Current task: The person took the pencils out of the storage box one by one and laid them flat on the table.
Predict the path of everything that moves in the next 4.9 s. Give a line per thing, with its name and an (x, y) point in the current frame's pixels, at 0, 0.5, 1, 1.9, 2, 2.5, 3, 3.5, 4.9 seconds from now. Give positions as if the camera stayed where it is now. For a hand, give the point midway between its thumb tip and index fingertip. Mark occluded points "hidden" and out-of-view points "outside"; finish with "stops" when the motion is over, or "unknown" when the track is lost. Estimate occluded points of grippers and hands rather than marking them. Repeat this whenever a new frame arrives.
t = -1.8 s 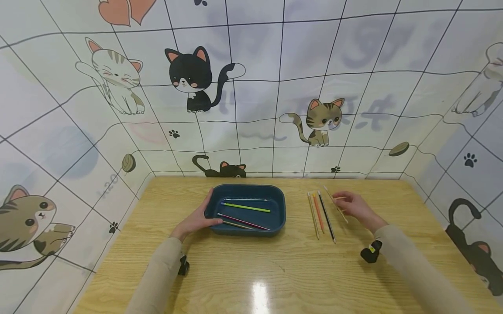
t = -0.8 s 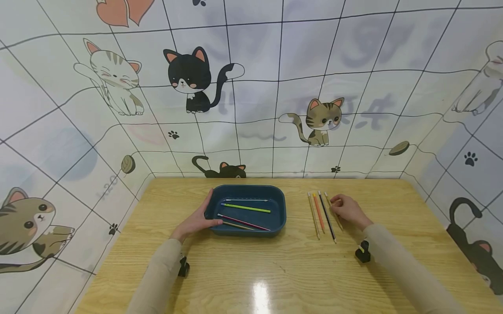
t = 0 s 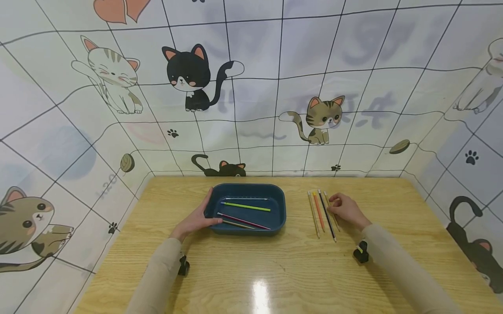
dark red pencil: (244, 222) (244, 222) (244, 222) (244, 222) (244, 222) (244, 222) (244, 222) (244, 221) (244, 211)
right hand: (332, 205) (333, 204) (323, 197) (271, 204) (265, 206) (250, 213) (244, 216) (241, 217) (244, 212)

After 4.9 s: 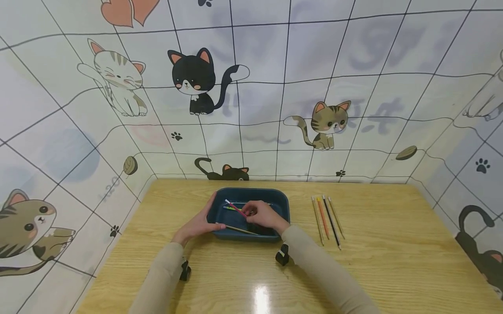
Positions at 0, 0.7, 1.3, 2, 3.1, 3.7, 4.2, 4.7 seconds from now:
dark red pencil: (247, 216) (248, 213) (253, 208) (261, 205) (291, 210) (310, 217) (332, 218) (346, 222)
right hand: (247, 217) (248, 211) (251, 204) (260, 200) (290, 204) (308, 211) (330, 211) (346, 214)

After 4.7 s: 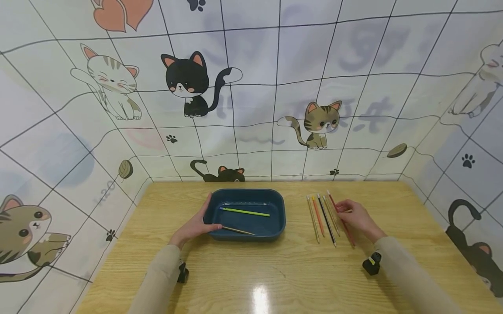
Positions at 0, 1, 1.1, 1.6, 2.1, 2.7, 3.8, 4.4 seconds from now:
right hand: (340, 211) (341, 213) (341, 213) (343, 210) (331, 205) (314, 204) (281, 208) (264, 213)

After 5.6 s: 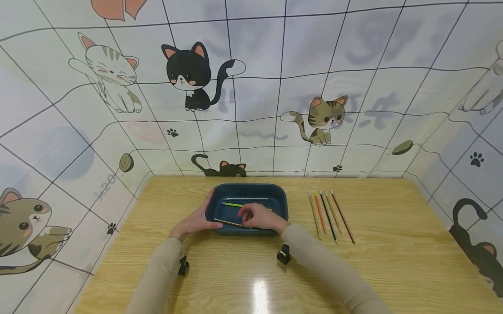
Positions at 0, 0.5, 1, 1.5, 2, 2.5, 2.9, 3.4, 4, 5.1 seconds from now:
tan wooden pencil: (235, 224) (236, 224) (237, 222) (238, 214) (240, 208) (244, 203) (251, 198) (268, 198) (290, 200) (326, 208)
right hand: (244, 222) (243, 225) (244, 223) (243, 216) (243, 210) (246, 202) (253, 198) (270, 197) (292, 198) (328, 202)

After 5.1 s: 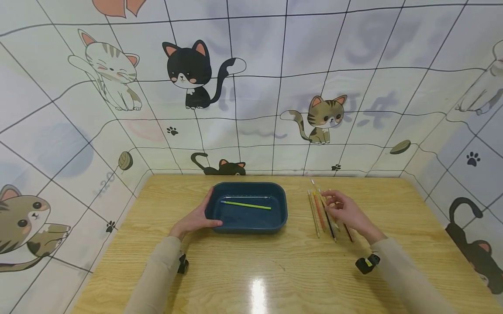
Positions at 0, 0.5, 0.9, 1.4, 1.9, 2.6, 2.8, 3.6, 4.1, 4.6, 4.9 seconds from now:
tan wooden pencil: (325, 206) (342, 209) (348, 212) (348, 213) (347, 213) hidden hidden (347, 212) stops
right hand: (327, 201) (344, 205) (351, 211) (350, 211) (349, 212) (332, 194) (313, 189) (260, 196) (249, 202) (249, 202) (248, 206)

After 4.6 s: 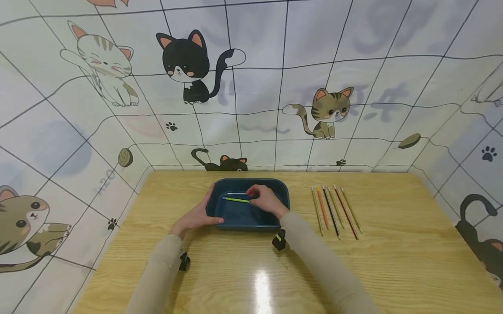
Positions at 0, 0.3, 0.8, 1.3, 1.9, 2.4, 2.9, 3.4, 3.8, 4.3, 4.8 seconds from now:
lime green pencil: (248, 201) (247, 202) (246, 205) (245, 204) (248, 199) (254, 194) (267, 194) (288, 197) (318, 202) (352, 211) (362, 212)
right hand: (251, 199) (250, 203) (250, 204) (248, 205) (250, 199) (256, 194) (269, 191) (290, 194) (320, 200) (354, 206) (365, 209)

